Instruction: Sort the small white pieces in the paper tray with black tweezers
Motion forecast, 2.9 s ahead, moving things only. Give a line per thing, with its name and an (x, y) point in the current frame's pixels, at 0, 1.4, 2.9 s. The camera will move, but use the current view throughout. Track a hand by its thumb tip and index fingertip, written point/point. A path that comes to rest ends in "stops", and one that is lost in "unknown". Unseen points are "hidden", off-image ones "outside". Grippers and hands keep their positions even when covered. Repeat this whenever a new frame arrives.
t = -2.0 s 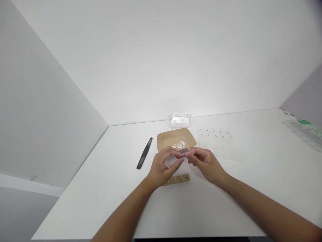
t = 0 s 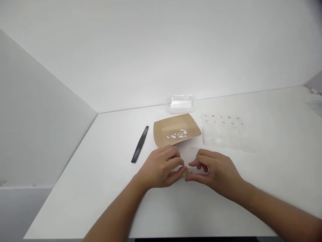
left hand: (184, 169)/(182, 168) (186, 171)/(188, 172) (180, 160)/(193, 163)

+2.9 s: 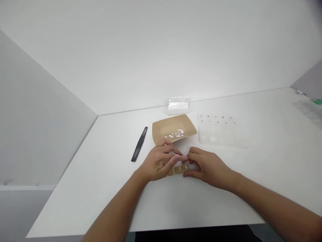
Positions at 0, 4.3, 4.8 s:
left hand: (177, 157)/(189, 159) (157, 140)/(166, 141) (151, 138)/(151, 123)

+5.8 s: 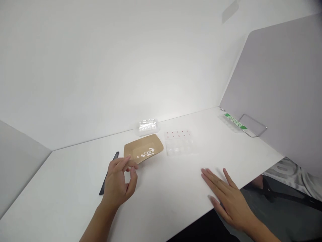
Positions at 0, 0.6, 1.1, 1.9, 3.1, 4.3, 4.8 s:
left hand: (132, 170)/(131, 155) (135, 171)/(138, 158) (139, 171)/(145, 167) (150, 179)/(157, 173) (149, 175)/(155, 174) (133, 165)/(140, 160) (138, 167)/(144, 165)
right hand: (212, 196)/(204, 177) (230, 197)/(218, 189) (157, 172)/(151, 172) (155, 171)/(157, 170) (158, 174)/(154, 173) (160, 166)/(156, 168) (162, 157)/(158, 157)

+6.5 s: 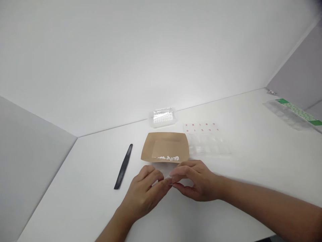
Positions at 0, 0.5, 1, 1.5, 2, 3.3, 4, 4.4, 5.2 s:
small white nail tip: hidden hidden hidden hidden hidden hidden (218, 152) (220, 166) (248, 228)
left hand: (165, 184)/(173, 180) (164, 181)/(168, 184) (165, 182)/(171, 182) (167, 185)/(172, 184) (167, 187)/(172, 186) (166, 187)/(171, 188) (168, 189)/(171, 191) (168, 189)/(171, 191) (168, 183)/(170, 184)
right hand: (177, 185)/(172, 178) (177, 184)/(172, 184) (176, 184)/(176, 183) (176, 186)/(178, 185) (176, 188)/(177, 186) (235, 165)/(219, 159) (230, 166)/(220, 154) (234, 185)/(224, 168) (262, 236)/(252, 232)

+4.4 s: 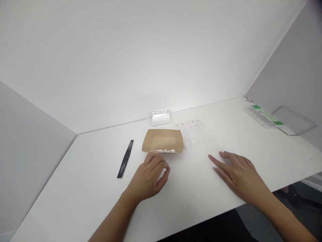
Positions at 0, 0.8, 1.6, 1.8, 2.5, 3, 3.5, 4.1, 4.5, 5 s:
small white nail tip: (208, 155) (228, 201) (237, 195) (237, 195) outside (226, 184) (168, 141) (172, 143) (172, 143) hidden
left hand: (166, 171)/(169, 171) (166, 167)/(168, 167) (165, 165)/(166, 166) (164, 164)/(164, 166) (159, 160)/(159, 161) (157, 158)/(159, 159) (155, 149)/(158, 148) (157, 152)/(159, 150) stops
right hand: (219, 170)/(211, 157) (239, 207)/(231, 204) (247, 203)/(239, 197) (248, 204)/(239, 196) outside (232, 183)/(231, 185) (175, 139)/(172, 141) (176, 140)/(171, 141) (175, 139)/(171, 140) (170, 149)/(169, 147)

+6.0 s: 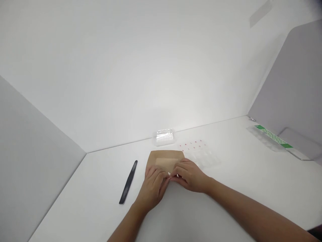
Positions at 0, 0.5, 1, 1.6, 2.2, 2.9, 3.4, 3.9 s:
left hand: (167, 179)/(170, 179) (165, 179)/(168, 175) (166, 179)/(168, 177) (167, 180)/(169, 182) (169, 182)/(168, 185) (166, 179)/(169, 175) (189, 214)/(194, 199) (187, 210)/(192, 195)
right hand: (172, 179)/(174, 177) (173, 177)/(175, 177) (173, 175)/(174, 176) (173, 179)/(175, 179) (172, 180)/(174, 180) (171, 213)/(167, 213) (178, 220)/(170, 223) (179, 217)/(170, 220)

